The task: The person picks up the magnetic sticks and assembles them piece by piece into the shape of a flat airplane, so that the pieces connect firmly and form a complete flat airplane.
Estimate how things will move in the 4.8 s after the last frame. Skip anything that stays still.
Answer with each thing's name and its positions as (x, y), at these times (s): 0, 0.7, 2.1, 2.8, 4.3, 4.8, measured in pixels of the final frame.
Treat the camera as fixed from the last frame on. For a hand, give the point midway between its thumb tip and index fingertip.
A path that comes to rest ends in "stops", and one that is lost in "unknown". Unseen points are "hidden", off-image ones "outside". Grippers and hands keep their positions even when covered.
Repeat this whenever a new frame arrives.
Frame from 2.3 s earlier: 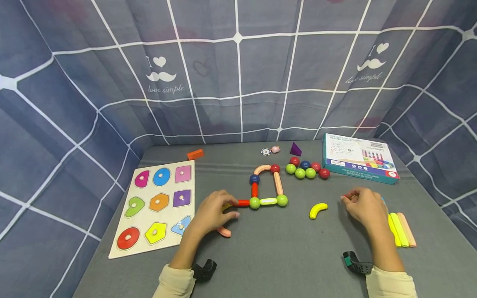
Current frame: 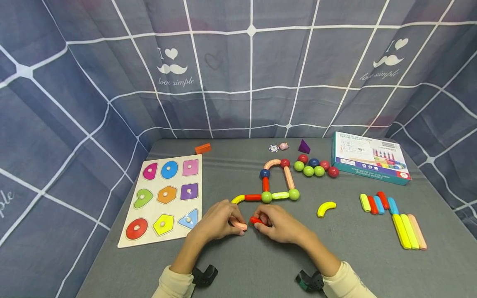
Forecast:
green magnetic ball: (309, 171) (309, 171) (309, 176) (274, 223) (270, 228) (270, 228)
short lime magnetic stick: (364, 202) (364, 202) (364, 202) (364, 202) (364, 200) (338, 198)
left hand: (243, 231) (243, 231) (247, 233) (248, 232) (249, 233) (257, 233)
right hand: (254, 226) (263, 228) (308, 177) (271, 227) (367, 205) (342, 205)

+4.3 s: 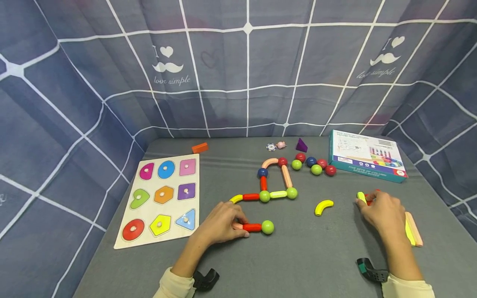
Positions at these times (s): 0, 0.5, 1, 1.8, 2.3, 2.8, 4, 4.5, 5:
short lime magnetic stick: (361, 198) (336, 197) (285, 226) stops
short red magnetic stick: (369, 203) (369, 203) (369, 203) (369, 200) (369, 199) (343, 195) (271, 244) stops
left hand: (247, 233) (255, 232) (255, 233) (258, 233) stops
right hand: (364, 204) (339, 203) (287, 230) (341, 199) (373, 204) (344, 205) (270, 252) (303, 222) (331, 170)

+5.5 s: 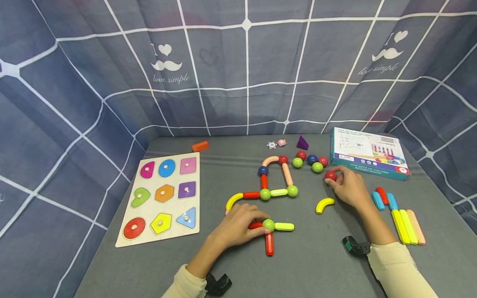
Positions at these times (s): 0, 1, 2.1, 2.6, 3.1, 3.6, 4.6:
red magnetic ball: (331, 176) (277, 250) (269, 260) stops
green magnetic ball: (317, 167) (317, 167) (317, 167) (317, 167) (317, 169) (318, 198) (299, 221)
right hand: (329, 177) (275, 255) (288, 229) (313, 177) (318, 170) (318, 199) (303, 215)

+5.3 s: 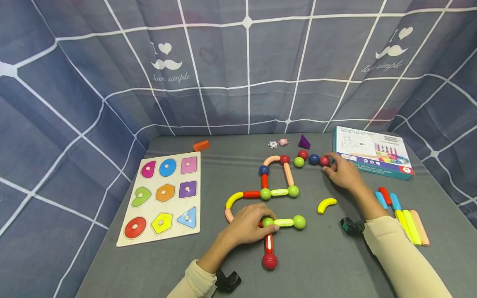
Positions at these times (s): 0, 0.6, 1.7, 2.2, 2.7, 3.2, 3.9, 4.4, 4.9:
short blue magnetic stick: (395, 201) (395, 201) (395, 197) (394, 194) (336, 211) (311, 219) (315, 229) (316, 234) (324, 230)
right hand: (326, 162) (349, 176) (401, 211) (405, 203) (345, 218) (317, 228) (321, 239) (319, 243) (334, 230)

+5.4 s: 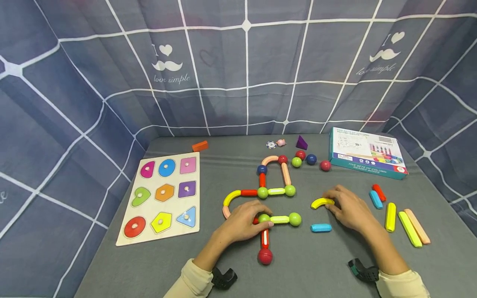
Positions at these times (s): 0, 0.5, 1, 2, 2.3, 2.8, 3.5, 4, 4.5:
yellow curved magnetic stick: (321, 202) (299, 248) (294, 265) (270, 275) (271, 276) (269, 277) (267, 283) (266, 282) (274, 282)
right hand: (325, 205) (303, 251) (293, 274) (274, 286) (274, 285) (273, 287) (267, 266) stops

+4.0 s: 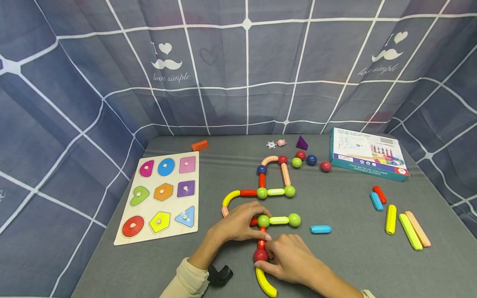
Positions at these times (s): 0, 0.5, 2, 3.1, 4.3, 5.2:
yellow curved magnetic stick: (265, 284) (272, 283) (279, 287) (274, 283) stops
left hand: (269, 230) (267, 232) (269, 225) (269, 224) (270, 226) (283, 227)
right hand: (265, 268) (269, 267) (261, 270) (264, 265) (389, 217) (326, 170)

